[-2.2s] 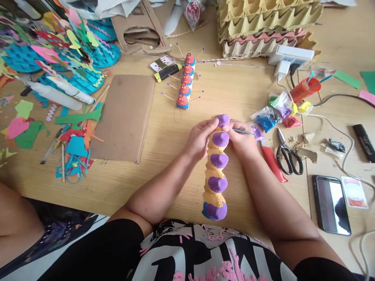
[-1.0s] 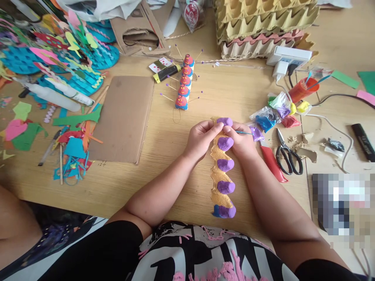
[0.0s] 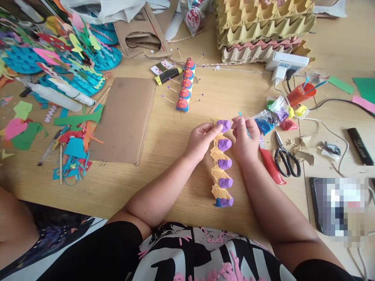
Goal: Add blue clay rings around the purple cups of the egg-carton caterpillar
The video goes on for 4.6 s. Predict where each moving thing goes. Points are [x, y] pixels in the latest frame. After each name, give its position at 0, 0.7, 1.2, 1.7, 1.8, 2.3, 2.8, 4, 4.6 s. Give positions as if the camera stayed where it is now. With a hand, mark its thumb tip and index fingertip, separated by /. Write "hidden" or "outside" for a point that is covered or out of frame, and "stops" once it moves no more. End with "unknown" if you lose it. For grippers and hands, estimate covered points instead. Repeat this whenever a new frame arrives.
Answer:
yellow egg-carton caterpillar with purple cups: [223, 165] [223, 166] [219, 165] [219, 165] [220, 165] [216, 166] [216, 167] [206, 166] [195, 163]
thin blue sculpting tool: [242, 131] [238, 126] [237, 125] [237, 124] [237, 123] [236, 124] [236, 123] [232, 121] [231, 122]
left hand: [224, 122]/[221, 131] [227, 125]/[225, 130] [227, 121]/[225, 129] [223, 120]/[225, 127] [222, 119]/[225, 127] [226, 123]/[225, 132] [224, 122]/[224, 132] [217, 118]/[221, 129] [215, 114]/[217, 130]

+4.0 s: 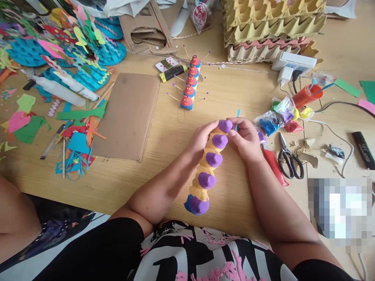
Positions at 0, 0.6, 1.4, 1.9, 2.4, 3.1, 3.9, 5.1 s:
yellow egg-carton caterpillar with purple cups: [210, 165] [199, 162] [200, 163] [211, 160] [211, 161] [212, 162] [213, 163] [208, 165]
thin blue sculpting tool: [237, 121] [237, 121] [238, 121] [245, 120] [248, 127] [247, 127] [247, 129] [244, 130]
right hand: [227, 131]/[228, 122] [225, 134]/[226, 122] [228, 130]/[228, 124] [258, 115]/[245, 122] [253, 119]/[244, 131] [235, 124]/[239, 127] [233, 124]/[234, 121] [227, 130]/[230, 127]

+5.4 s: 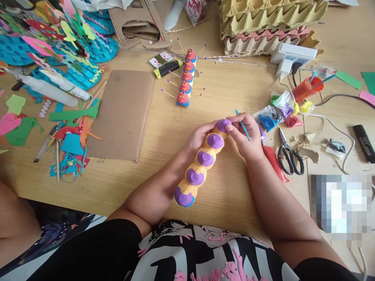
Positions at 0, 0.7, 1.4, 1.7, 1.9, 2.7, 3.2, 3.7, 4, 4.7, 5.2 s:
yellow egg-carton caterpillar with purple cups: [203, 162] [206, 161] [222, 155] [224, 158] [224, 160] [227, 161] [227, 166] [230, 164] [229, 164] [227, 161] [221, 158]
thin blue sculpting tool: [243, 126] [239, 125] [243, 128] [245, 129] [246, 130] [250, 131] [247, 132] [244, 131] [242, 132] stops
left hand: [222, 117]/[222, 121] [219, 112]/[221, 122] [225, 114]/[221, 122] [225, 116]/[224, 122] [226, 117]/[226, 122] [221, 117]/[229, 124] [223, 115]/[227, 122] [226, 115]/[227, 121] [225, 115]/[224, 123] [225, 113]/[224, 122] [222, 112]/[212, 112]
right hand: [226, 125]/[229, 124] [218, 132]/[224, 117] unknown

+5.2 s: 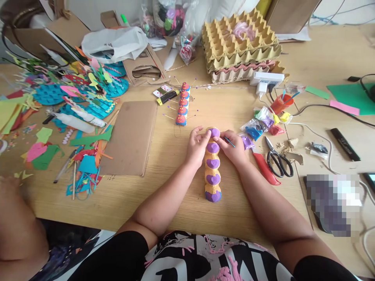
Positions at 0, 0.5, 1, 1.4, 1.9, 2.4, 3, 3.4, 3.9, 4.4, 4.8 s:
thin blue sculpting tool: [229, 142] [227, 141] [227, 139] [233, 129] [231, 130] [230, 136] [226, 139] [228, 142] [234, 135] [234, 135] [232, 140]
left hand: [212, 128]/[205, 128] [207, 131]/[207, 127] [203, 130]/[204, 124] [208, 131]/[207, 126] [216, 137]/[215, 132] [213, 133]/[212, 134] [211, 132]/[211, 136] [211, 134]/[212, 136] [213, 135]/[214, 136] [206, 133]/[207, 132] [212, 135]/[211, 133]
right hand: [212, 136]/[216, 141] [213, 137]/[217, 139] [221, 131]/[218, 135] [236, 122]/[230, 126] [237, 122]/[223, 127] [220, 134]/[217, 133] [215, 138]/[213, 139] [219, 135]/[221, 145] [228, 129]/[225, 139] [225, 128]/[224, 136] [225, 130]/[221, 142]

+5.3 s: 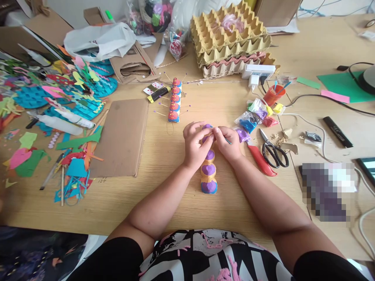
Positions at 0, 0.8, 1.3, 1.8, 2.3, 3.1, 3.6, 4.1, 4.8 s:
thin blue sculpting tool: [227, 140] [229, 139] [226, 140] [220, 134] [230, 126] [303, 119] [283, 141] [288, 145] hidden
left hand: [213, 133]/[213, 130] [215, 135]/[214, 128] [211, 132]/[211, 130] [210, 132]/[207, 134] [204, 130]/[199, 123] [198, 131]/[194, 123] stops
right hand: [213, 128]/[213, 141] [216, 126]/[217, 141] [216, 127]/[212, 138] [209, 130]/[205, 133] [219, 122]/[216, 120] [283, 118]/[281, 109] [277, 137]/[276, 137] [273, 136]/[284, 147] [244, 129]/[251, 128]

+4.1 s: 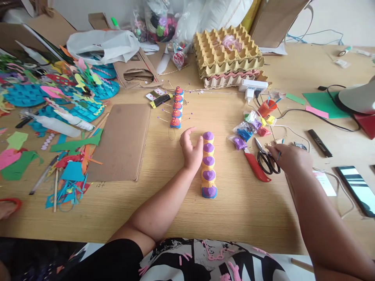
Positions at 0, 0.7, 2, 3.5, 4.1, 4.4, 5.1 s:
thin blue sculpting tool: [279, 154] hidden [272, 151] hidden hidden [311, 138] [243, 146]
small bag of blue clay: [243, 132] [243, 133] [258, 142] [245, 140] stops
small clear bag of black clay: [299, 146] [299, 146] [299, 146] hidden [294, 143] [289, 133] [225, 143]
left hand: [199, 138]/[194, 130] [198, 137]/[193, 130] [198, 138]/[194, 130] [198, 138]/[194, 130] [197, 137]/[194, 130] [199, 137]/[197, 131] [217, 143]/[214, 145]
right hand: [266, 145]/[275, 155] [241, 137]/[247, 137] [260, 145]/[263, 152] [280, 129]/[282, 128] [304, 144]/[299, 140] [291, 130]/[293, 121] [230, 140]/[231, 136]

